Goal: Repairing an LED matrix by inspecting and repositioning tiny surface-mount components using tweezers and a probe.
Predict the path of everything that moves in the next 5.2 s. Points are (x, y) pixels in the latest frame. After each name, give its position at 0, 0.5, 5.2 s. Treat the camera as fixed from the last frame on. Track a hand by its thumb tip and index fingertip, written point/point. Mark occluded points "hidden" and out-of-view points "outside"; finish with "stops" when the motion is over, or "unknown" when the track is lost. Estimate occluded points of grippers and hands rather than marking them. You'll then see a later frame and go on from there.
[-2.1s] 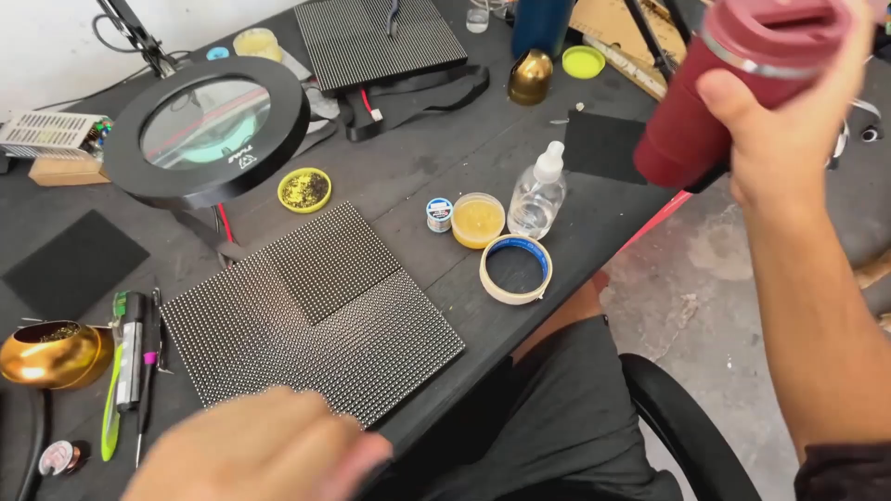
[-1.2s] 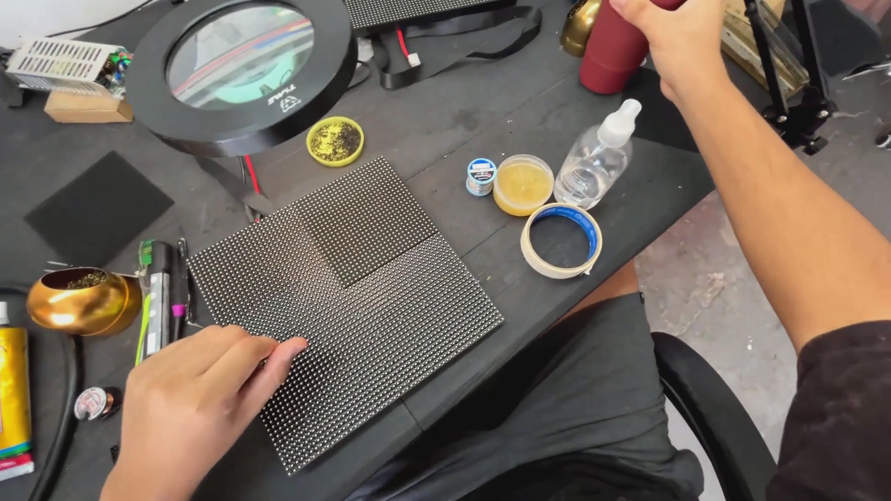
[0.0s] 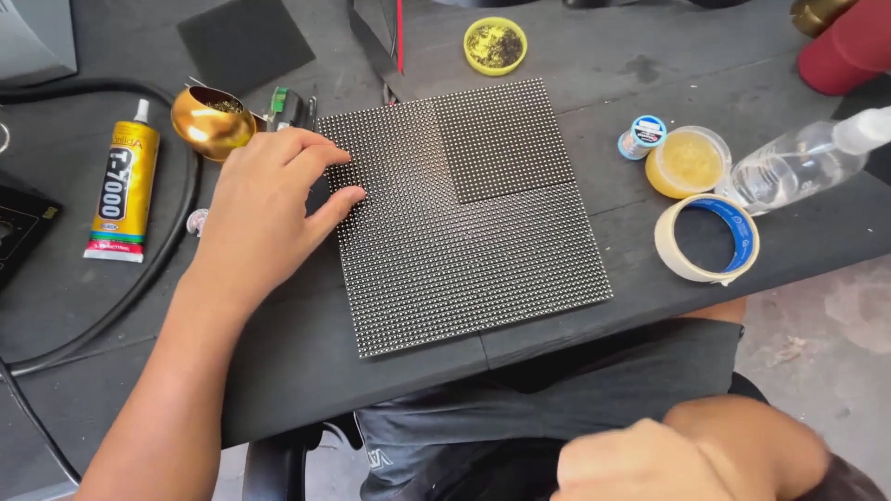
left hand: (357, 192)/(342, 160) (316, 158)/(309, 146) unknown
right hand: (586, 497)/(647, 500) (514, 412)/(553, 398) (549, 390)/(540, 342)

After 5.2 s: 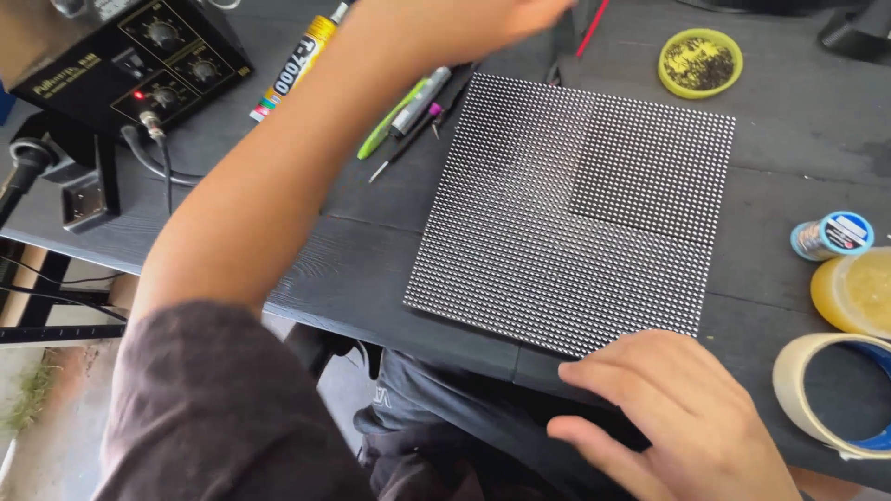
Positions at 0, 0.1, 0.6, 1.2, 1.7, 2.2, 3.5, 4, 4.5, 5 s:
black curved-tip tweezers: (454, 97) (454, 97) hidden hidden outside (476, 159) (639, 256) (651, 271) (672, 277) (651, 272)
silver perforated tweezers: hidden hidden (369, 2) (369, 2) (369, 2) (369, 2) (369, 2) (401, 29) (374, 30) (335, 32)
black probe with purple cap: (406, 141) (406, 141) (406, 141) (406, 141) (406, 141) (406, 141) (373, 175) (418, 199) stops
right hand: (552, 430)/(569, 380) (539, 423)/(553, 376) (485, 407)/(494, 362) (521, 396)/(530, 343) (450, 351)/(478, 298) (481, 349)/(513, 289) (647, 310)/(645, 297) (658, 327)/(663, 302) (680, 331)/(671, 308) (665, 323)/(662, 304)

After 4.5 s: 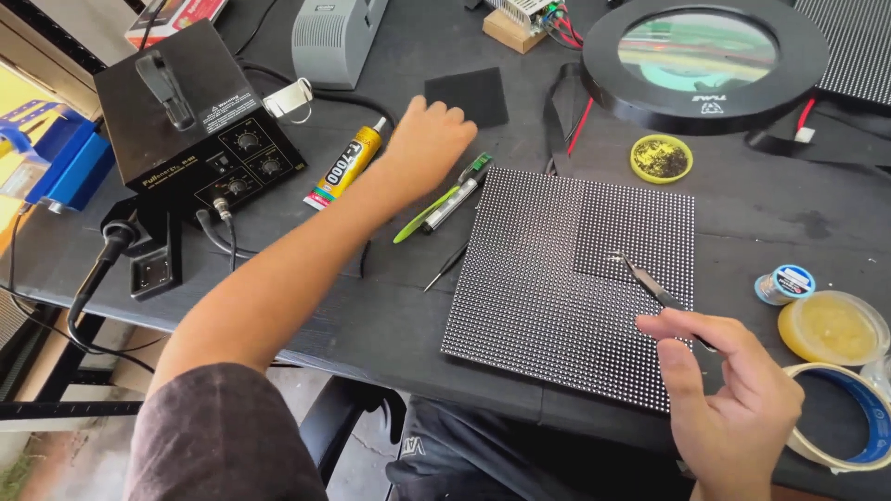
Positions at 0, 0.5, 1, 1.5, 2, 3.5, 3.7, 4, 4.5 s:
black square mesh sheet: (468, 96) (468, 96) (468, 96) (468, 96) (468, 96) hidden outside outside outside
black curved-tip tweezers: (660, 294) (647, 291) (631, 291) (642, 294) (661, 297) (768, 315) (722, 338) (683, 341) hidden
silver perforated tweezers: (423, 138) (406, 141) (397, 254) (408, 261) stops
left hand: (449, 147)/(456, 143) (371, 118)/(367, 119) (358, 265)/(354, 267) (342, 242)/(341, 245) (414, 139)/(407, 134) unknown
right hand: (671, 334)/(664, 320) (660, 329)/(657, 318) (644, 330)/(645, 316) (655, 333)/(656, 320) (674, 335)/(671, 321) (752, 364)/(760, 346) (731, 398)/(711, 370) (706, 396)/(679, 368) (703, 392)/(678, 373)

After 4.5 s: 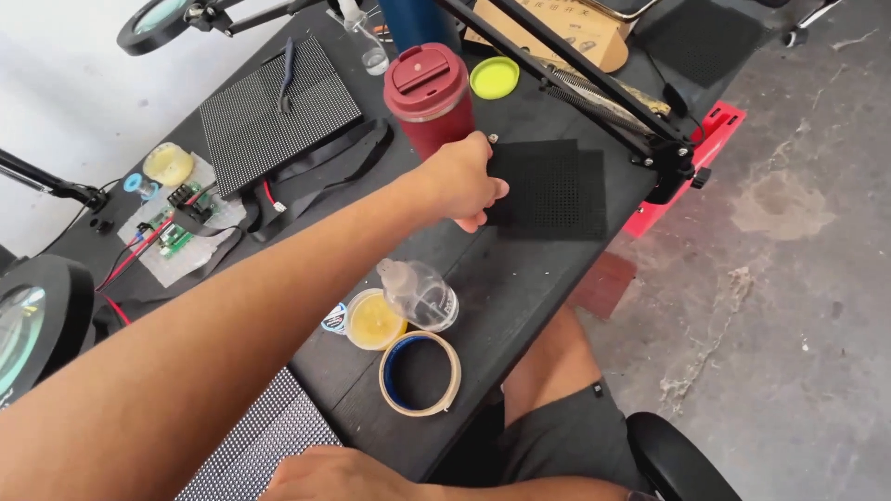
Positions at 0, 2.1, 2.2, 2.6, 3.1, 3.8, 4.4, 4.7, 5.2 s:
left hand: (500, 183)/(488, 162) outside outside outside outside outside outside outside outside

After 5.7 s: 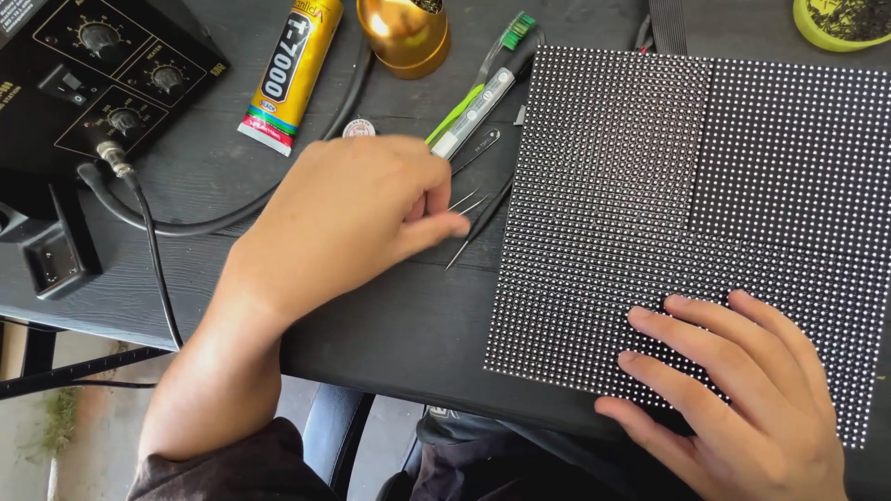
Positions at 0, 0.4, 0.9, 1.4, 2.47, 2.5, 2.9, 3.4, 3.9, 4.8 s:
silver perforated tweezers: (466, 203) (459, 183) (631, 379) (590, 378) (578, 234) (577, 237) (570, 250) (557, 247) (563, 253) (566, 250)
left hand: (458, 226)/(421, 218) (449, 213)/(417, 210) (611, 372)/(612, 372) (632, 408)/(659, 380) (635, 242)/(627, 244) (631, 242)/(627, 245) (605, 259)/(627, 247) (578, 250)/(612, 245) (590, 254)/(617, 247) (584, 252)/(622, 245)
right hand: (598, 393)/(628, 363) (599, 391)/(634, 364) (643, 413)/(652, 355) (683, 388)/(672, 376) (625, 381)/(671, 363) (625, 381)/(670, 363) (626, 377)/(667, 365) (624, 375)/(659, 360) (620, 374)/(654, 356) (617, 372)/(657, 353)

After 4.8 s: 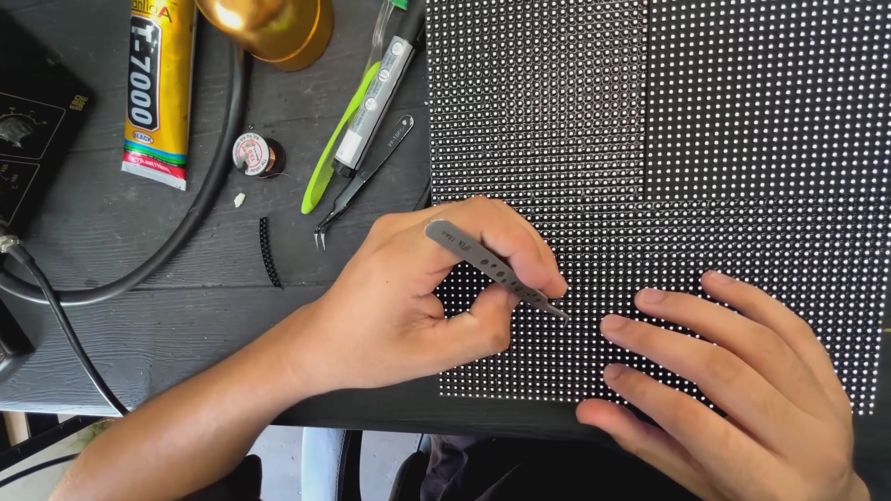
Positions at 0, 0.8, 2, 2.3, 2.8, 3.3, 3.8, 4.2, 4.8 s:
silver perforated tweezers: (494, 267) (500, 267) (507, 266) (511, 271) (523, 273) (528, 275) (535, 281) (540, 282) (560, 276)
left hand: (503, 283)/(538, 278) (515, 284)/(546, 275) (524, 284)/(552, 275) (527, 283)/(559, 281) (538, 283)/(575, 285) (540, 284)/(581, 288) (551, 285)/(587, 292) (554, 287)/(596, 293) (574, 280)/(613, 282)
right hand: (574, 406)/(617, 377) (582, 404)/(624, 377) (588, 407)/(631, 377) (591, 409)/(635, 377) (604, 406)/(647, 373) (607, 410)/(650, 374) (614, 409)/(654, 372) (618, 411)/(662, 371) (626, 411)/(670, 369)

